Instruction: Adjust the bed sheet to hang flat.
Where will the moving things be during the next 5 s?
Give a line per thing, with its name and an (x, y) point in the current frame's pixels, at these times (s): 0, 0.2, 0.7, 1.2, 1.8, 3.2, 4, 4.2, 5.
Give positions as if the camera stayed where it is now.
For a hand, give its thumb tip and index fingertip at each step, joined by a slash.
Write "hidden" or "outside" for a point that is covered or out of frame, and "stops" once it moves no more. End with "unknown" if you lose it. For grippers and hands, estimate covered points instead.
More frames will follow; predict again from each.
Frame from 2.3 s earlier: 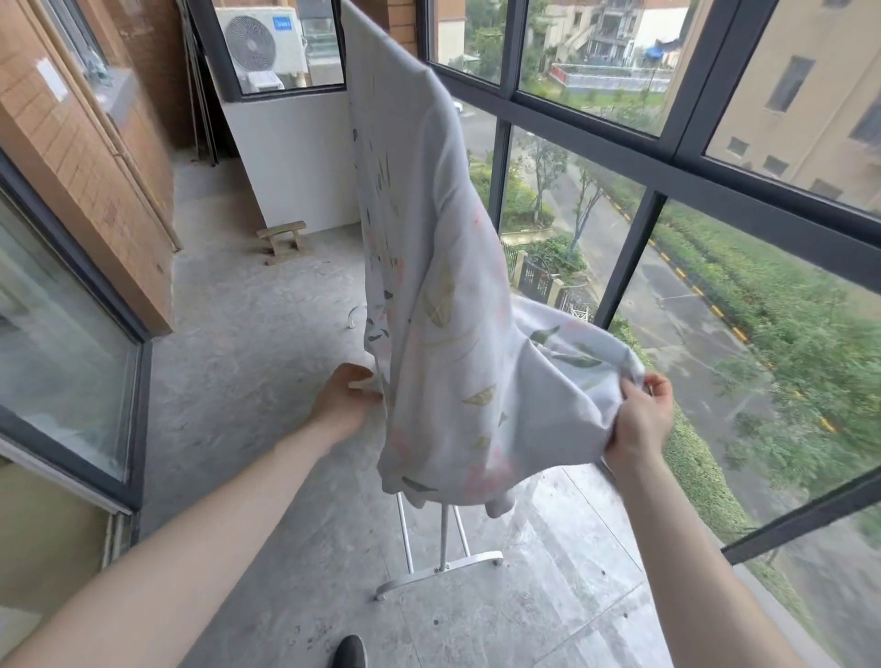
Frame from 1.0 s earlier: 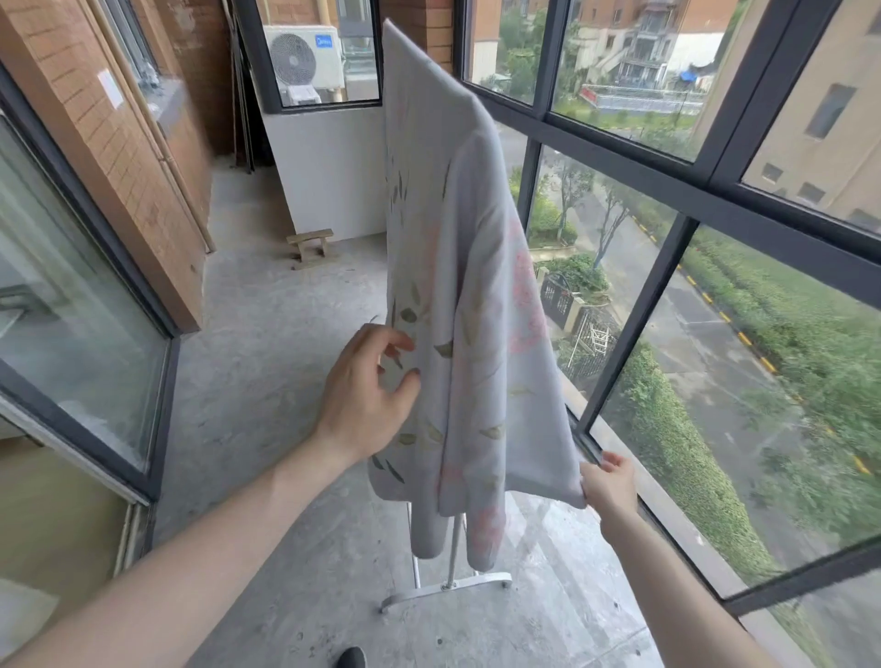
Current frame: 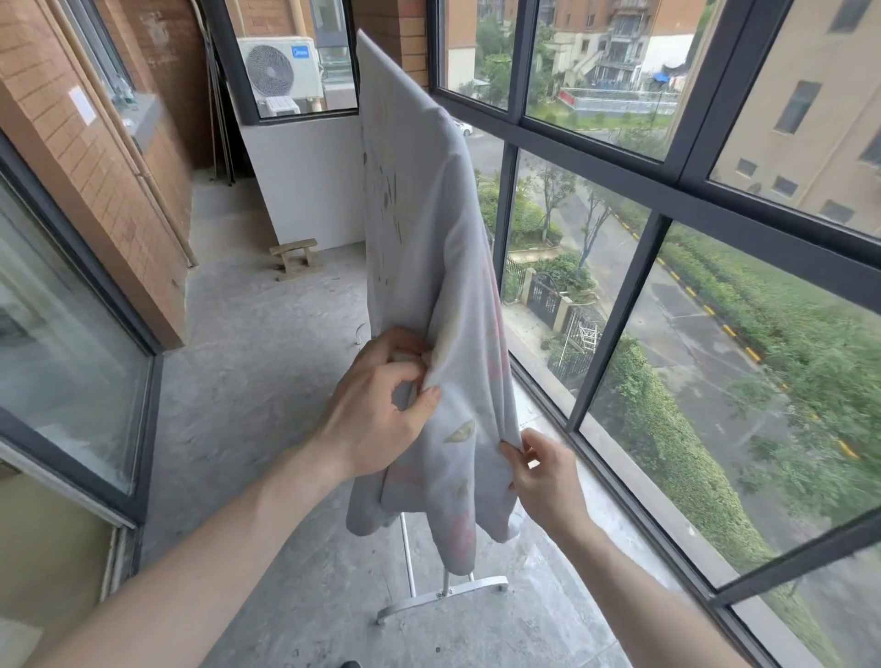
floral bed sheet: (434, 289) (428, 286) (420, 293) (417, 295) (417, 299) (343, 254) (311, 274) (505, 283) (505, 283)
left hand: (437, 387)/(431, 400) (439, 410)/(420, 419) (457, 408)/(432, 393) (444, 392)/(441, 396) (406, 353)/(381, 333) (329, 397)/(322, 392) (312, 429)/(299, 426) (281, 450)/(277, 442) (192, 329)/(197, 314)
right hand: (507, 446)/(533, 469) (496, 468)/(521, 486) (468, 490)/(486, 507) (471, 465)/(471, 468) (479, 396)/(495, 428) (415, 413)/(429, 406) (516, 463)/(529, 457) (384, 433)/(430, 424) (252, 343)/(268, 322)

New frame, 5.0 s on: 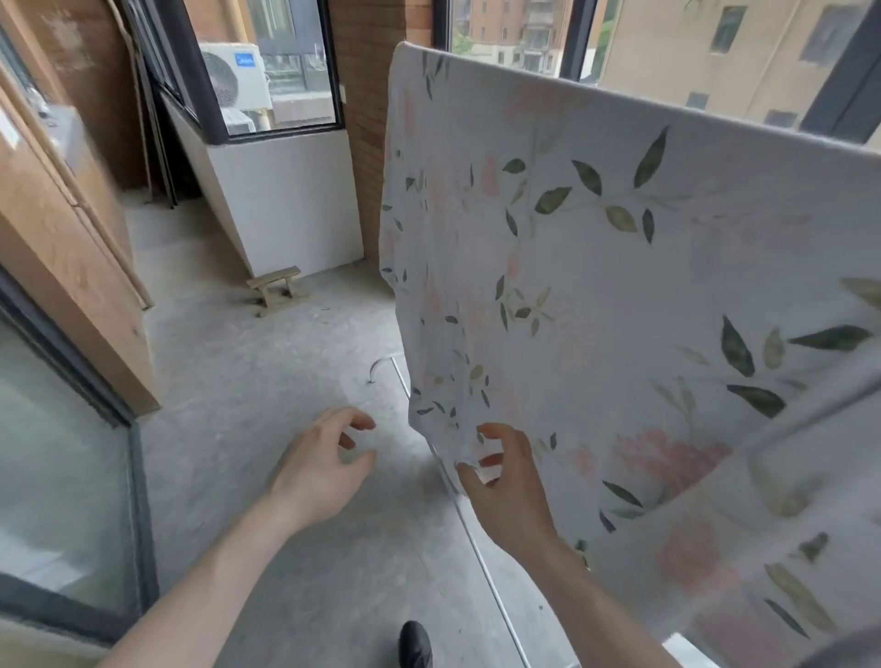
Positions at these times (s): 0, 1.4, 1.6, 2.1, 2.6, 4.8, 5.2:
floral bed sheet: (606, 331) (606, 331) (606, 331) (413, 174) (408, 158) hidden (408, 169)
left hand: (374, 459)/(377, 435) (331, 149)/(335, 138) (351, 111)/(355, 97) (389, 57)/(397, 52) (396, 46)/(397, 49) unknown
right hand: (467, 468)/(483, 436) (377, 152)/(385, 134) (381, 109)/(389, 91) (437, 52)/(450, 52) (459, 14)/(466, 24) unknown

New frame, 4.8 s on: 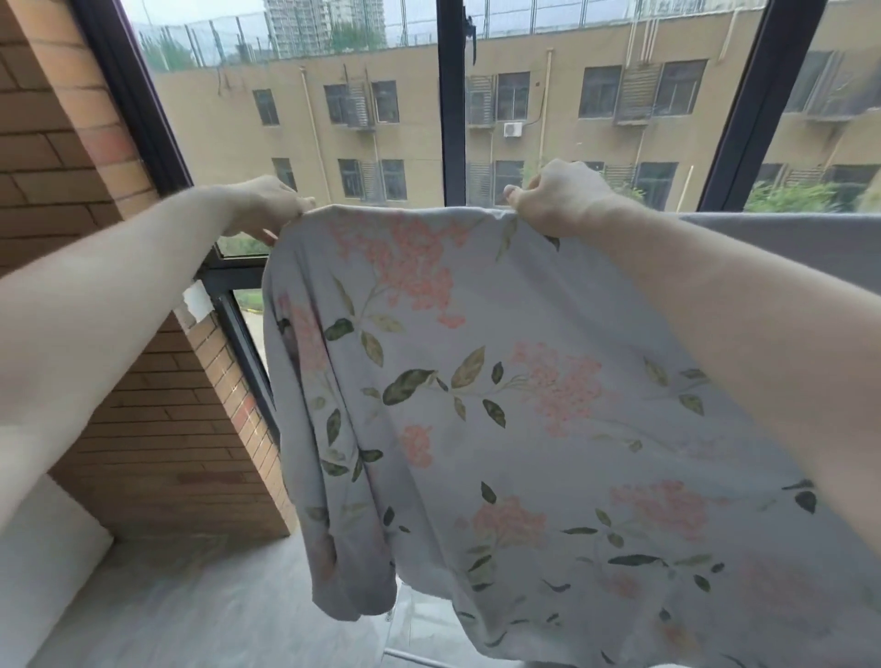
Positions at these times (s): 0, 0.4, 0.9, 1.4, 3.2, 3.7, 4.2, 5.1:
floral bed sheet: hidden (569, 430) (537, 396) (552, 404) (579, 417) (593, 436) (584, 458) (624, 502)

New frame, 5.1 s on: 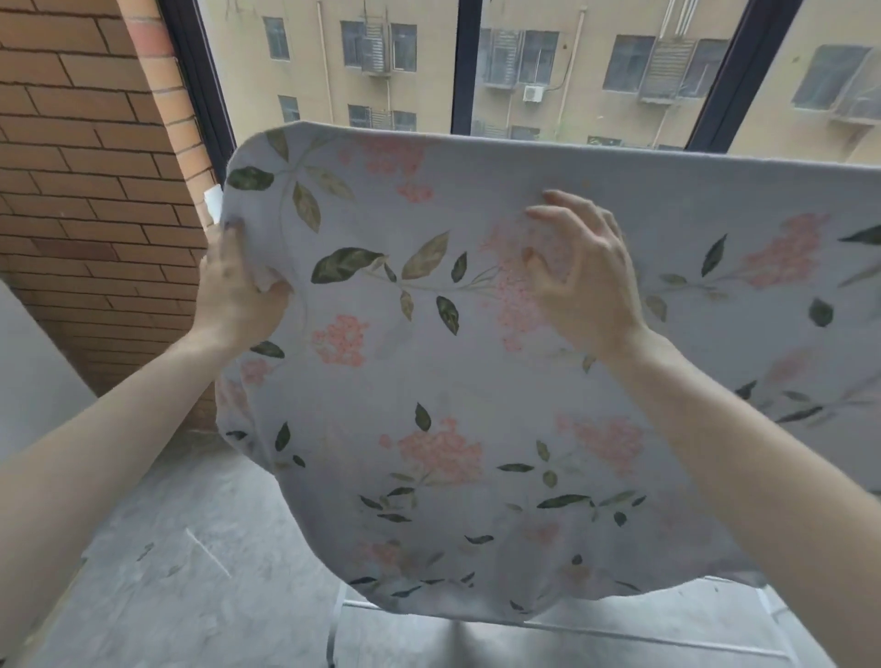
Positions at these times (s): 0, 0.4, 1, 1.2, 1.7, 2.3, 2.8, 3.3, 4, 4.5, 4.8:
floral bed sheet: (564, 372) (542, 339) (542, 339) (542, 339) (542, 339) outside outside outside (784, 387) outside outside
left hand: (277, 281)/(243, 227) (579, 451)/(577, 417) (789, 568)/(792, 544) (851, 553)/(856, 533) outside outside outside outside outside outside outside
right hand: (528, 244)/(526, 207) (784, 538)/(779, 497) outside outside outside outside outside outside outside outside outside

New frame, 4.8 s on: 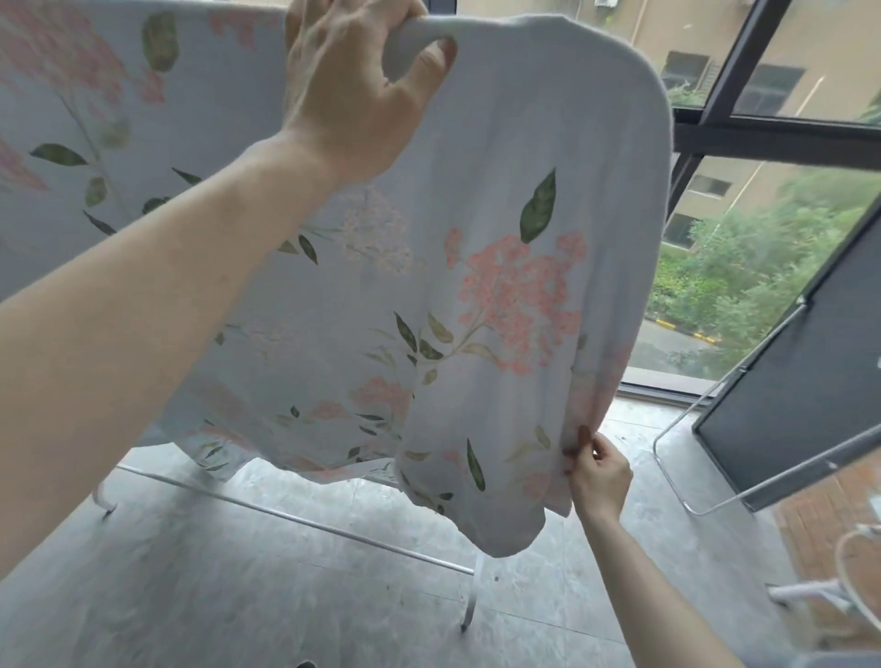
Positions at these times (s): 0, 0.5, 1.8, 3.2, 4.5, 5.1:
floral bed sheet: (337, 269) (319, 278) (267, 302) (179, 293) outside outside
left hand: (441, 38)/(411, 32) (474, 10)/(428, 45) (414, 9)/(391, 64) (364, 20)/(393, 36) outside outside
right hand: (587, 430)/(575, 455) (571, 466)/(561, 479) (646, 31)/(623, 103) outside outside outside

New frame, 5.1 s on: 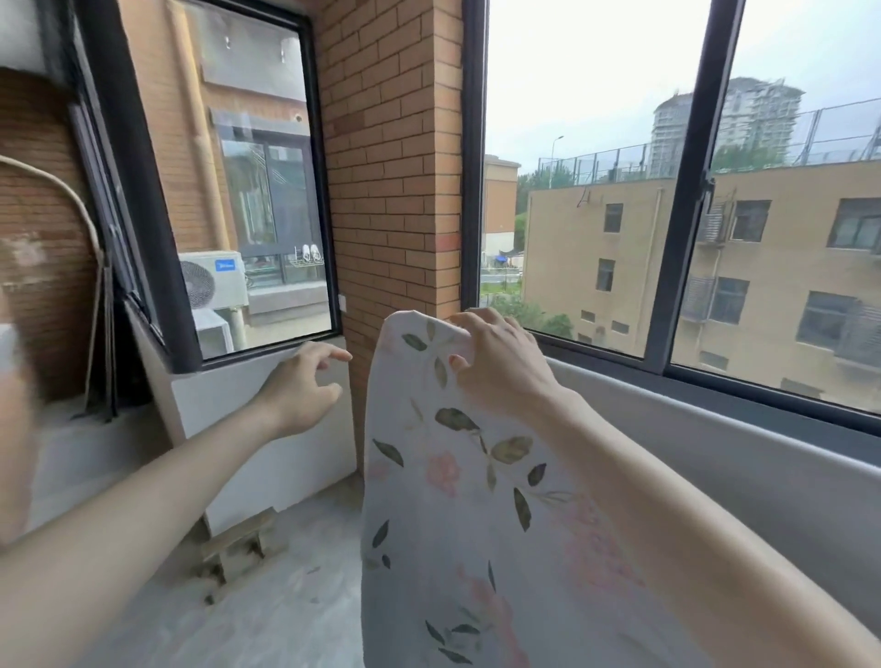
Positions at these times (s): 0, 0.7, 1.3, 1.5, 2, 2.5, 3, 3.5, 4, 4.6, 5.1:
floral bed sheet: (592, 530) (490, 483) (471, 455) (485, 464) (464, 472) (469, 472) (470, 493) (477, 510) (450, 490) (450, 498) (460, 484)
left hand: (333, 389)/(352, 361) (382, 336)/(385, 334) (411, 233)/(414, 237) (448, 261)/(455, 261) (440, 308)/(436, 314) (384, 347)/(388, 350) (371, 294)/(386, 300) (418, 333)/(418, 341) (393, 313)/(402, 329) (370, 380)/(370, 386) (405, 293)/(412, 297)
right hand: (454, 356)/(450, 318) (428, 320)/(432, 332) (489, 277)/(497, 296) (500, 285)/(503, 296) (441, 311)/(444, 333) (469, 241)/(468, 264) (459, 318)/(483, 331) (467, 319)/(483, 332) (403, 306)/(411, 319) (414, 307)/(420, 332) (451, 299)/(458, 314)

